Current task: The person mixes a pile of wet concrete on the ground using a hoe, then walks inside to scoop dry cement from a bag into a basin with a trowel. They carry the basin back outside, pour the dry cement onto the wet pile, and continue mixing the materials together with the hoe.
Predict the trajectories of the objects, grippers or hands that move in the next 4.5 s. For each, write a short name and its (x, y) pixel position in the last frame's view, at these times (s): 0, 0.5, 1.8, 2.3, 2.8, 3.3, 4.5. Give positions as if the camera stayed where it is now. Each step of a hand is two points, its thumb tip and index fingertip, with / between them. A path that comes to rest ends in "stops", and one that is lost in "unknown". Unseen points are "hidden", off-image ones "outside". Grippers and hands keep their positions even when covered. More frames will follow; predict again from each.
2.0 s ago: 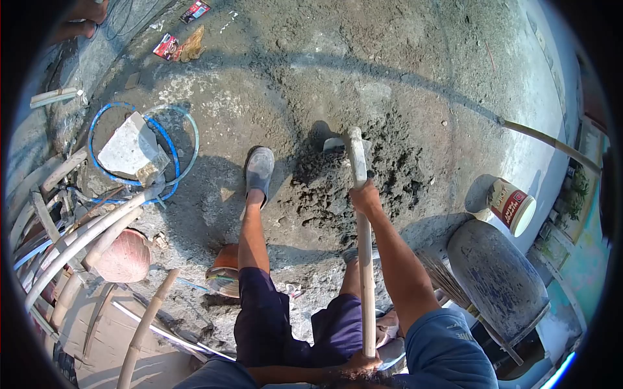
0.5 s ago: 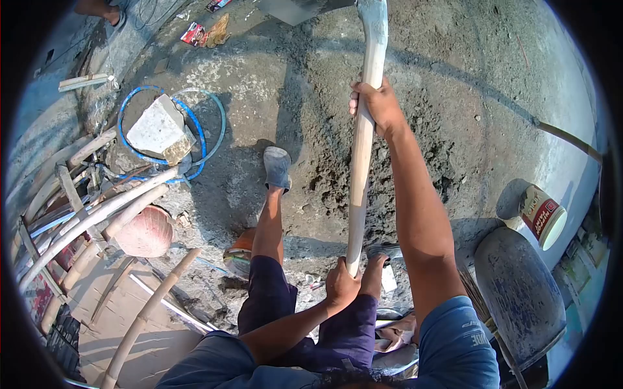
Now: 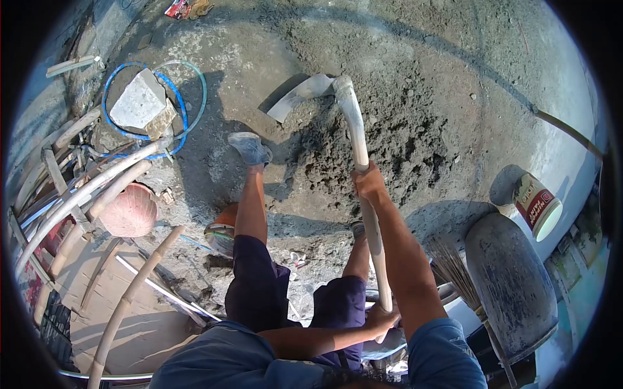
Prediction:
wooden-handled hoe: (364, 175) (367, 116) (289, 130) (362, 211) (358, 166) (316, 138) (396, 245)
left hand: (404, 310)/(402, 307) (376, 285)/(369, 270) (356, 260)/(349, 253) (416, 315)/(413, 314) (354, 309)/(354, 293) (351, 283)/(350, 279) (323, 344)/(318, 342)
right hand: (353, 174)/(360, 169) (353, 130)/(357, 123) (277, 137)/(282, 130) (352, 209)/(361, 197) (353, 188)/(358, 179) (305, 149)/(311, 146) (407, 224)/(414, 221)

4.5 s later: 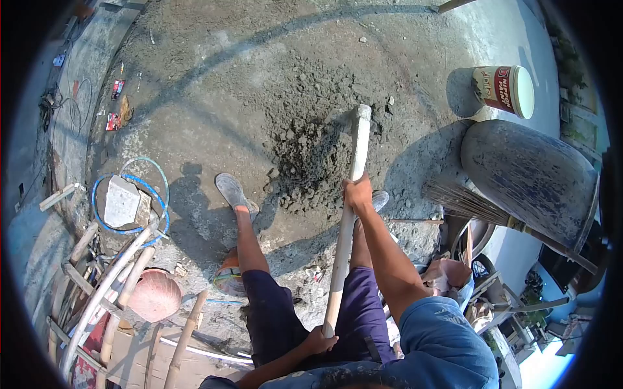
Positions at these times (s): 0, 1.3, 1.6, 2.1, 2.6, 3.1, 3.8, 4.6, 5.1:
wooden-handled hoe: (349, 204) (382, 191) (361, 168) (392, 128) (373, 155) (316, 206) (341, 211) (404, 157) (304, 225)
left hand: (339, 335)/(334, 335) (296, 327)/(291, 311) (307, 292)/(300, 277) (326, 248)/(319, 231) (311, 308)/(303, 295) (287, 347)/(273, 334) (301, 311)/(286, 297) (295, 264)/(293, 249) (226, 323)/(219, 313)
right hand: (347, 179)/(357, 173) (386, 165)/(393, 163) (371, 127)/(376, 130) (405, 88)/(405, 93) (374, 118)/(381, 118) (316, 176)/(322, 176) (359, 171)/(358, 175) (427, 116)/(429, 119) (324, 188)/(336, 184)

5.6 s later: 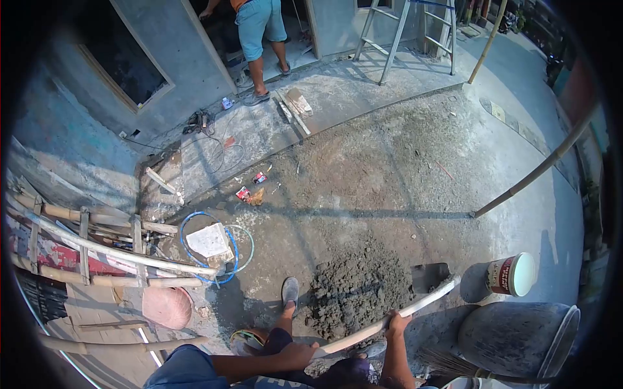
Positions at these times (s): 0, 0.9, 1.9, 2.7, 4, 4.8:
wooden-handled hoe: (394, 318) (432, 279) (436, 270) (432, 265) (453, 281) (454, 276)
left hand: (313, 359)/(315, 350) outside outside outside outside (228, 381)/(228, 380)
right hand: (393, 312)/(402, 310) (462, 305)/(459, 305) (474, 283)/(473, 278) (487, 274)/(496, 264) (507, 300)/(517, 295) (388, 336)/(400, 327)

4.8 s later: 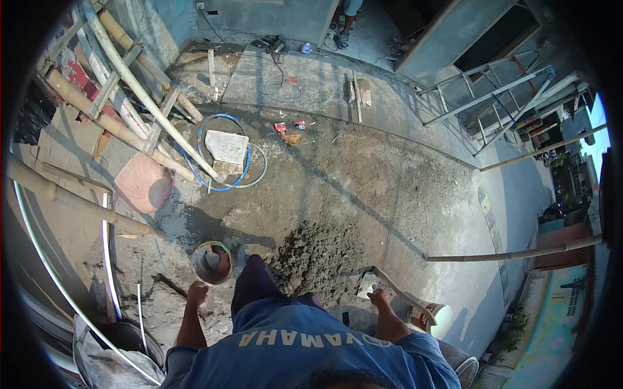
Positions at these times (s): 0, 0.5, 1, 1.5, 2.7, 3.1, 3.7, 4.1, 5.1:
pink plastic basin: (145, 183) (145, 183) (145, 183) (147, 198) (235, 303) (296, 316) (334, 282) (346, 233) (286, 86)
metal trowel: (212, 260) (212, 260) (212, 260) (212, 260) hidden (210, 261) (194, 266) (243, 248) (387, 188)
left hand: (207, 287)/(204, 285) (161, 257)/(158, 258) (217, 303)/(219, 308) (222, 266)/(229, 271) (238, 329)/(242, 329) (304, 324)/(309, 324) (354, 282)/(357, 278) (355, 193)/(354, 190) (276, 75)/(278, 78)
right hand: (365, 294)/(372, 292) (251, 194)/(258, 187) (139, 177)/(137, 167) (130, 185)/(133, 180) (153, 275)/(164, 287) (211, 254)/(210, 253) (201, 257)/(196, 258) (177, 237)/(175, 238) (377, 184)/(376, 191)

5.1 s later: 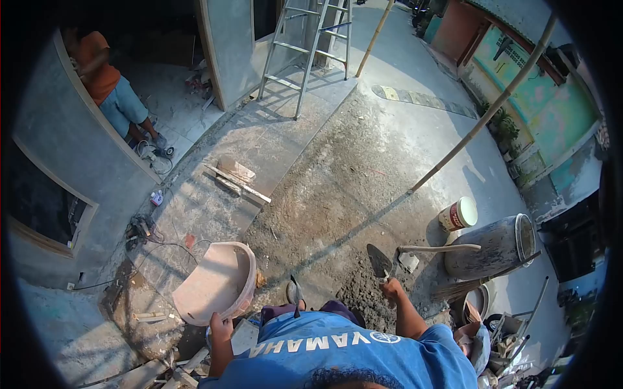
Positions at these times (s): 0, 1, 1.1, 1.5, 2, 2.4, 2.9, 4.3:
pink plastic basin: (216, 284) (164, 256) (157, 241) (151, 168) (162, 77) (157, 46) (157, 40) (171, 19)
metal trowel: (381, 265) (296, 161) (270, 150) (251, 115) (269, 113) (193, 54) (192, 43) (223, 34)
left hand: (217, 312)/(219, 309) (180, 288)/(180, 289) (167, 273)/(166, 273) (138, 193)/(137, 194) (144, 88)/(142, 90) (139, 52)/(137, 54) (138, 43)/(139, 45) (158, 25)/(159, 25)
right hand: (382, 286)/(385, 287) (294, 168)/(298, 165) (269, 155)/(272, 152) (242, 113)/(245, 111) (254, 99)/(258, 100) (185, 46)/(192, 47) (175, 38)/(176, 42) (204, 29)/(206, 31)

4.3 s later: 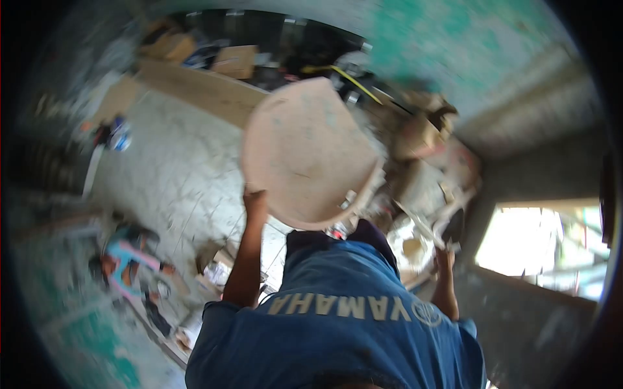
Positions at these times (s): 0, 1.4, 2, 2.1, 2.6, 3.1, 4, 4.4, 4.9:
pink plastic basin: (311, 154) (376, 87) (401, 118) (398, 121) (398, 125) (400, 125) (394, 129) (392, 130) (398, 124)
metal trowel: (451, 233) (458, 146) (447, 135) (446, 132) (430, 133) (430, 138) (432, 127) (440, 123) (448, 117)
left hand: (267, 193)/(261, 178) (345, 102)/(341, 82) (385, 122)/(382, 108) (382, 124)/(378, 112) (381, 124)/(376, 118) (385, 124)/(380, 118) (377, 128)/(371, 123) (370, 128)/(365, 123) (374, 124)/(370, 119)
right hand: (435, 246)/(437, 250) (450, 164)/(450, 161) (444, 142)/(444, 144) (445, 140)/(445, 142) (441, 142)/(438, 141) (432, 138)/(431, 141) (440, 132)/(439, 137) (449, 129)/(446, 132) (459, 124)/(455, 127)

